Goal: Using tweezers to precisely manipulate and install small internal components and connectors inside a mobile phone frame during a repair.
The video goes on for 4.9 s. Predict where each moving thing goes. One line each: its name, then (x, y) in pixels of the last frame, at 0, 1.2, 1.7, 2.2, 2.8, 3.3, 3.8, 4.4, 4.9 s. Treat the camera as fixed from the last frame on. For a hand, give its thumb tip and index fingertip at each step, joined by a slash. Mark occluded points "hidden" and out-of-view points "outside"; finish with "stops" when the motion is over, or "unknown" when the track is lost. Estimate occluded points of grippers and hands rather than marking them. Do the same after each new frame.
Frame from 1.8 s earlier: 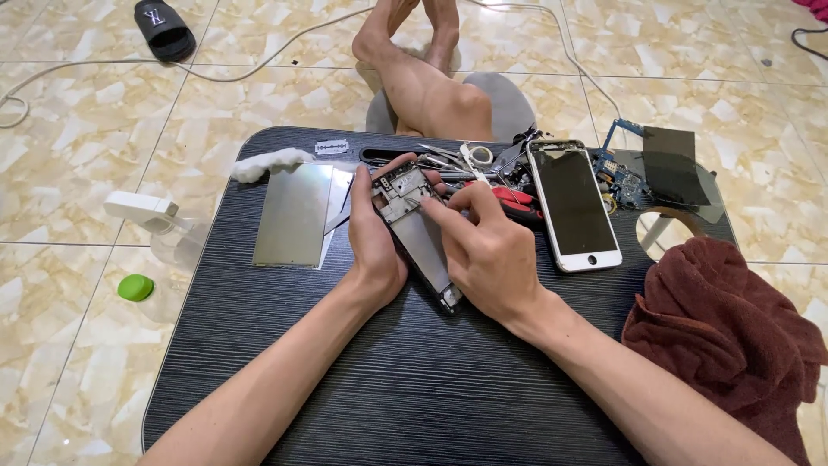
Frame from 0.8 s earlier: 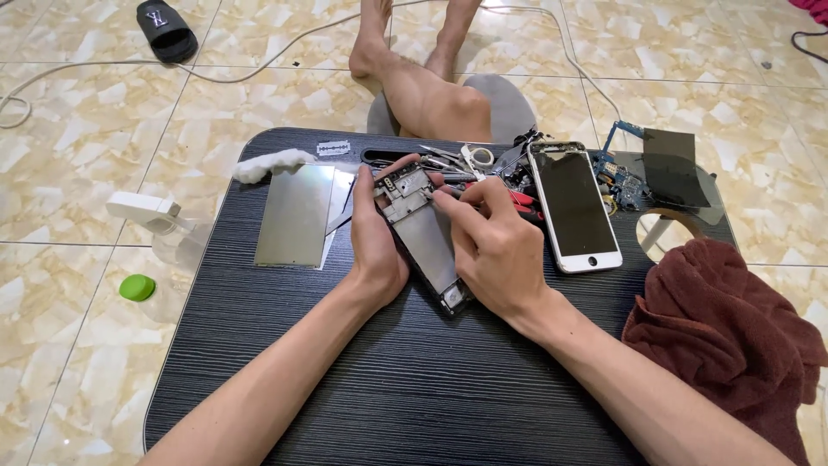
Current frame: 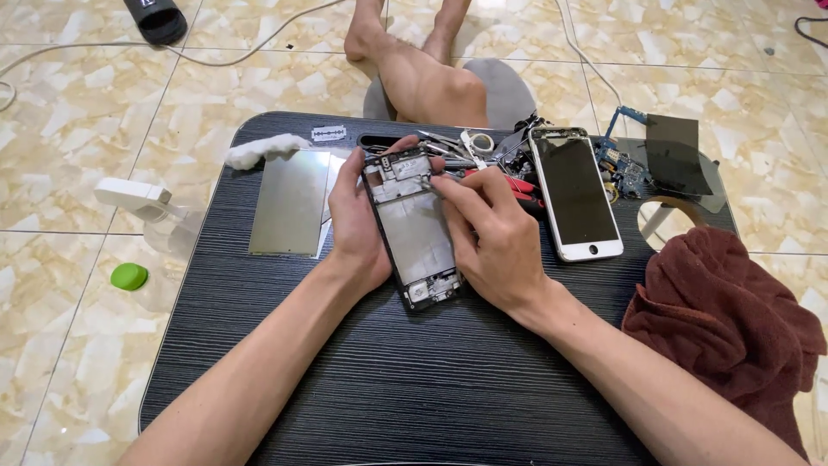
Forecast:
black and silver phone frame: (413, 229) (423, 239) (426, 240) (428, 243) (433, 244) (431, 240) (430, 241) (427, 237) (423, 234)
curved metal tweezers: (437, 189) (447, 186) (447, 185) (449, 187) (444, 187) (465, 184) (468, 172) (463, 170) (454, 180)
left hand: (350, 149)/(413, 134) (386, 143)/(453, 139) (390, 147)/(455, 148) (393, 148)/(457, 150) (386, 154)/(451, 155) (382, 148)/(441, 148) (385, 146)/(441, 145) (379, 142)/(443, 142) (380, 142)/(446, 153)
right hand: (448, 197)/(429, 181) (461, 188)/(441, 177) (460, 190)/(440, 177) (460, 187)/(442, 176) (461, 189)/(441, 176) (460, 186)/(454, 170) (471, 176)/(457, 162) (473, 174)/(459, 160) (467, 181)/(449, 170)

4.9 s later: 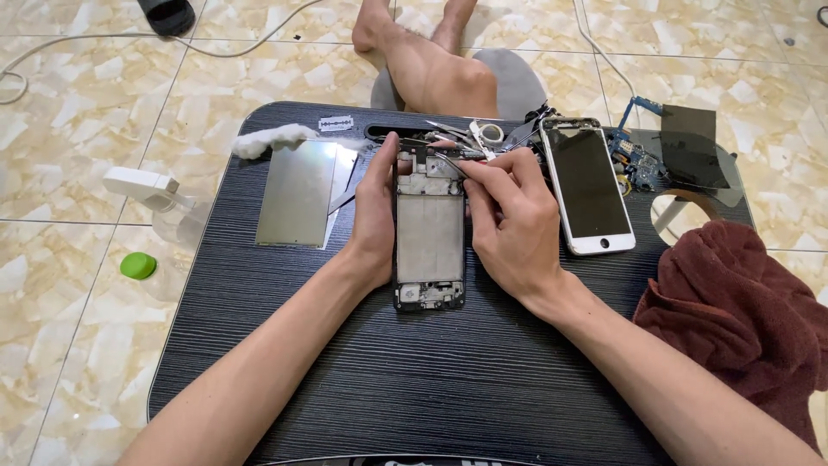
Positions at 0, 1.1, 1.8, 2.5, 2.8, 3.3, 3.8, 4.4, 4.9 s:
black and silver phone frame: (428, 229) (434, 236) (442, 240) stops
curved metal tweezers: (461, 173) (454, 180) (452, 182) (453, 183) (449, 182) (448, 186) (451, 184) (452, 185) (463, 176)
right hand: (474, 175)/(456, 163) (462, 179)/(450, 175) (464, 183)/(450, 179) (464, 184)/(448, 181) (460, 186)/(447, 182) (462, 185)/(446, 184) (465, 181)/(450, 178) (464, 182)/(450, 181) (472, 177)/(458, 174)

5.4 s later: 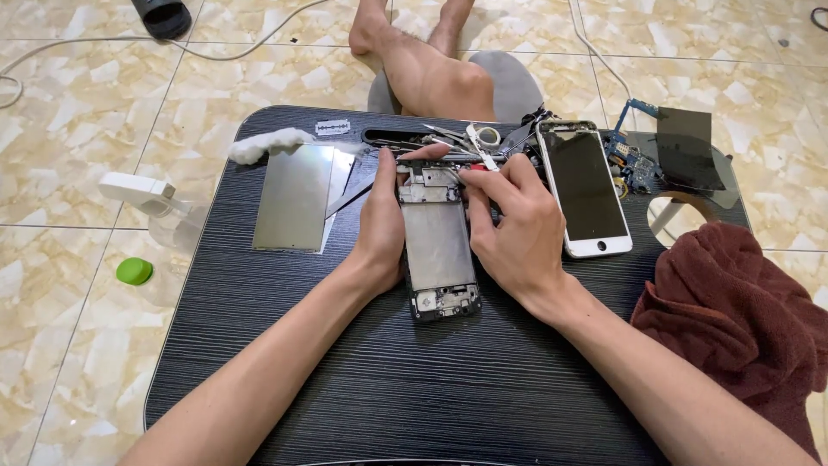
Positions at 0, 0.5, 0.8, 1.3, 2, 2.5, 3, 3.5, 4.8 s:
black and silver phone frame: (437, 241) (431, 230) (426, 231) (425, 222) (429, 219) (430, 215) (437, 214) stops
curved metal tweezers: (462, 180) (459, 182) (460, 188) (466, 199) (464, 200) (463, 195) (468, 192) (469, 198) (472, 198)
left hand: (381, 148)/(450, 142) (368, 140)/(432, 138) (367, 142)/(442, 150) (388, 142)/(430, 160) (392, 155)/(429, 176) stops
right hand: (472, 184)/(457, 179) (472, 184)/(455, 176) (463, 186)/(450, 175) (457, 195)/(448, 185) (454, 197)/(447, 185) (452, 196)/(445, 185) (460, 193)/(451, 180) stops

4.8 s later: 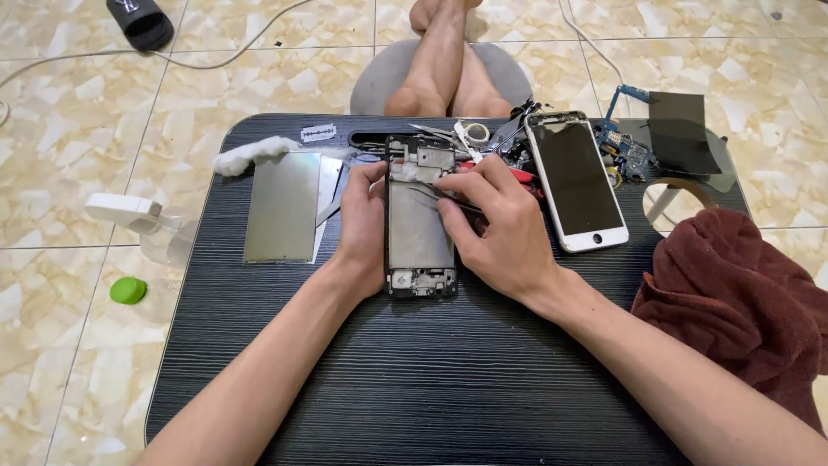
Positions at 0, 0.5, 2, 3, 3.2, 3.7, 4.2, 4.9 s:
curved metal tweezers: (453, 198) (443, 205) (427, 204) (438, 194) (434, 191) (436, 191) (435, 192) (442, 184)
left hand: (377, 158)/(410, 175) (379, 146)/(421, 159) (373, 150)/(416, 161) (375, 155)/(413, 162) (375, 162)/(411, 164) (379, 166)/(415, 168) (372, 169)/(409, 174) (381, 164)/(425, 157)
right hand: (442, 198)/(434, 187) (441, 196)/(427, 196) (436, 198)/(422, 202) (452, 189)/(437, 191) (459, 193)/(430, 188) (472, 191)/(434, 187) (467, 187)/(432, 188) (468, 182)/(439, 181)

